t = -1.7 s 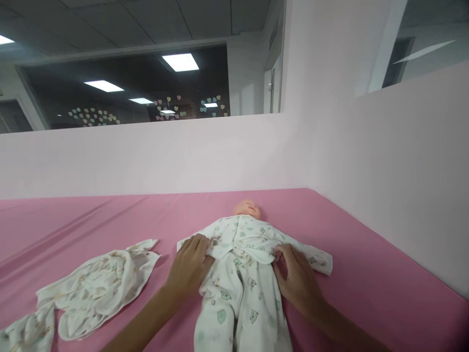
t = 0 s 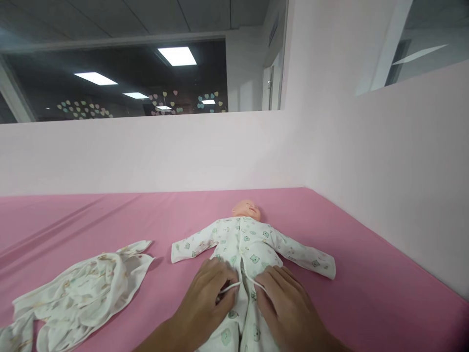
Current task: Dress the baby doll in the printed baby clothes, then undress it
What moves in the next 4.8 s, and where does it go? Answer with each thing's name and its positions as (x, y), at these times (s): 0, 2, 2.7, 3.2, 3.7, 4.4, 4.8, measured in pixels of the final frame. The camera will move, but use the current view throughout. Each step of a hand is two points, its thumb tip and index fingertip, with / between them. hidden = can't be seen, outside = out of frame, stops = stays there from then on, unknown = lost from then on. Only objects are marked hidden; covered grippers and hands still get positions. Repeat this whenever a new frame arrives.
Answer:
white baby jacket with green print: (243, 248) (232, 268) stops
left hand: (232, 283)/(233, 290) (248, 223)/(237, 224) (244, 223)/(240, 223) (244, 224)/(242, 227) (242, 229)/(236, 232) (244, 236)/(233, 231) (244, 235)/(234, 231)

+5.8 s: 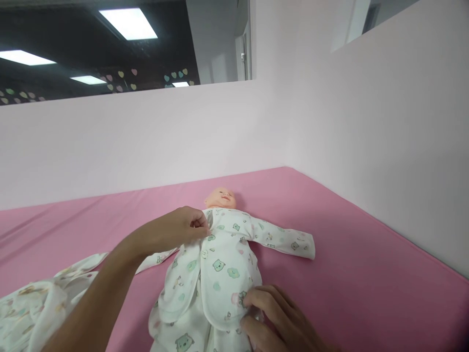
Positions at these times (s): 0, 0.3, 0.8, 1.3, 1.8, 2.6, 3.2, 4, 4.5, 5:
white baby jacket with green print: (211, 262) (212, 263) (212, 262) (213, 262) (213, 262) (213, 261) (215, 260) (223, 257) (225, 251) (262, 243)
left hand: (208, 235)/(198, 238) (208, 255)/(192, 257) (202, 259)/(192, 258) (199, 255)/(189, 257) (201, 255)/(187, 258) (197, 252)/(187, 260) (195, 252)/(192, 264) (225, 240)/(224, 234) (191, 222)/(181, 235) (146, 239)/(146, 246)
right hand: (266, 320)/(248, 329) (265, 319)/(247, 326) (269, 322)/(248, 329) (268, 321)/(249, 329) (266, 320)/(248, 329) (263, 319)/(245, 324) (263, 320)/(246, 327) (262, 322)/(244, 325) (237, 239)/(248, 250) (302, 218)/(313, 229)

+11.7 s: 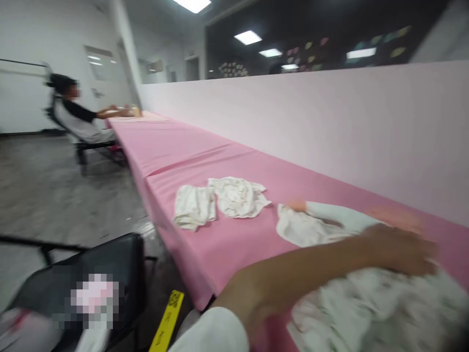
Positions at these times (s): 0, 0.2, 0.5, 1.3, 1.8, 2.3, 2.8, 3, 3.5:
baby doll: (381, 254) (370, 267) (373, 274) (369, 264) (368, 262) (362, 263) (364, 263) (364, 262) (369, 262)
white baby jacket with green print: hidden hidden (462, 326) outside outside outside outside stops
left hand: (429, 269)/(420, 262) (427, 265)/(415, 259) (441, 287)/(435, 276) outside outside (464, 320)/outside outside outside outside

